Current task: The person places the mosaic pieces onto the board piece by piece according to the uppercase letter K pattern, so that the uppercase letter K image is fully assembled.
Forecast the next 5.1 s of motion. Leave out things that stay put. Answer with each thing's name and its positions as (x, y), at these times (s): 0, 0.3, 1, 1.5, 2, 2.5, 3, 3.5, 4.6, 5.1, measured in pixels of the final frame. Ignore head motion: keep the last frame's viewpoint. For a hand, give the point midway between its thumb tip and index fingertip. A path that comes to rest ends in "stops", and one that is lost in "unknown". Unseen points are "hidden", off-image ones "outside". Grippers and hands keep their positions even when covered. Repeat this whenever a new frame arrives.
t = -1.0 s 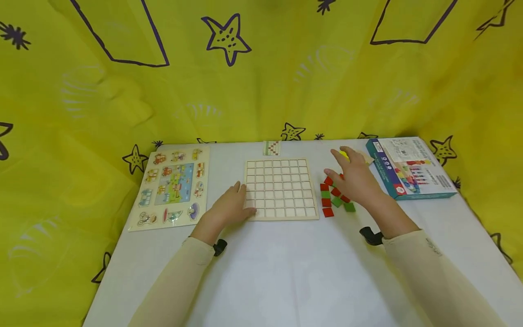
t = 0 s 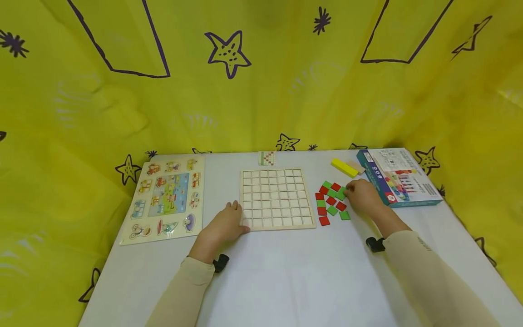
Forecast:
green square mosaic tile: (343, 191) (344, 191) (340, 182) (316, 170) (293, 165) (273, 167) (259, 171) (254, 173) stops
right hand: (349, 191) (349, 192) (346, 181) (322, 170) (298, 165) (278, 166) (264, 170) (259, 172) (302, 168) (339, 184)

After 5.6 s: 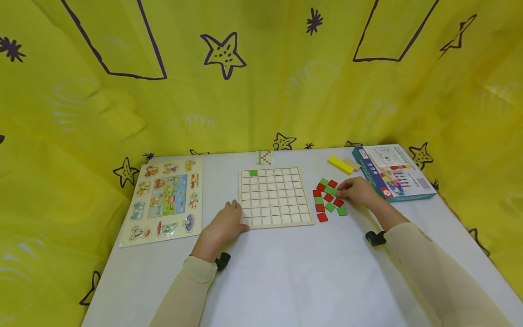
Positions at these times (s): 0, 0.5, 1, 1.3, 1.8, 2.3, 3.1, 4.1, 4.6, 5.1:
green square mosaic tile: (336, 193) (337, 192) (323, 172) (301, 167) (273, 169) (259, 177) (253, 181) stops
right hand: (341, 193) (343, 190) (327, 172) (306, 166) (277, 168) (262, 175) (257, 179) (298, 172) (322, 176) (328, 182)

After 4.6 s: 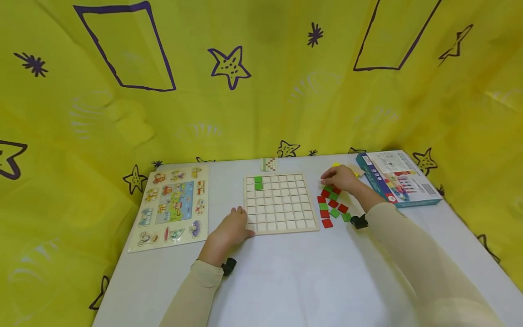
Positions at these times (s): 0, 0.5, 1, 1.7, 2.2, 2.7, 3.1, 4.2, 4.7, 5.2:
green square mosaic tile: (328, 189) (328, 188) (326, 187) (306, 176) (285, 177) (267, 185) (260, 191) stops
right hand: (325, 181) (332, 187) (331, 186) (309, 174) (287, 176) (270, 183) (262, 189) (263, 189) (296, 180) (326, 184)

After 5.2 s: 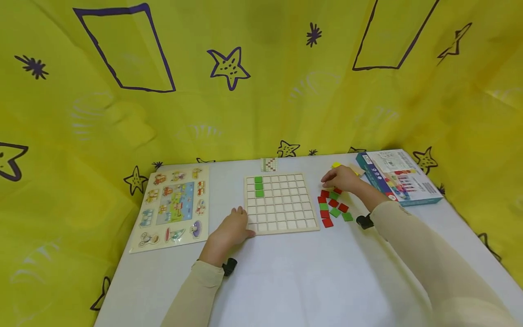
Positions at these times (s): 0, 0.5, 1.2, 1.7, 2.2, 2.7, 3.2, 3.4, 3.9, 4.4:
green square mosaic tile: (333, 195) (333, 195) (331, 195) (320, 179) (298, 178) (279, 185) (265, 196) (262, 199) stops
right hand: (326, 184) (336, 193) (335, 193) (323, 178) (301, 176) (281, 184) (266, 194) (263, 197) stops

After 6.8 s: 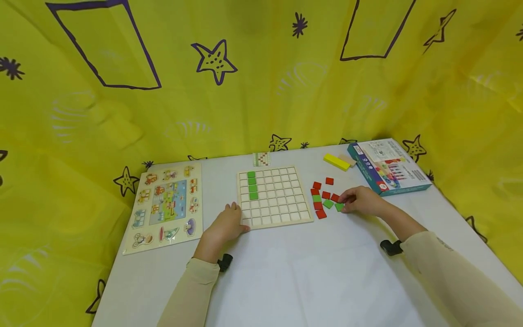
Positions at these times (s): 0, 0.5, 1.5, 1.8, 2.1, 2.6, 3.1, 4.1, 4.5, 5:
green square mosaic tile: (340, 207) (341, 207) (308, 187) (297, 187) (287, 188) (271, 191) (260, 197) (254, 203) stops
right hand: (343, 207) (344, 207) (312, 186) (300, 186) (291, 186) (275, 190) (264, 195) (257, 204) (258, 201) (291, 187)

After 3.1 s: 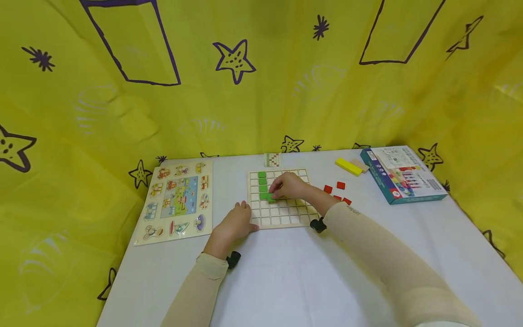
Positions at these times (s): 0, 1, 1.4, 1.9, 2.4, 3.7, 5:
green square mosaic tile: (327, 203) (327, 203) (327, 203) (327, 203) (327, 203) (327, 203) (303, 194)
right hand: (274, 196) (267, 204) (268, 202) (302, 189) (324, 196) (331, 204) (306, 192)

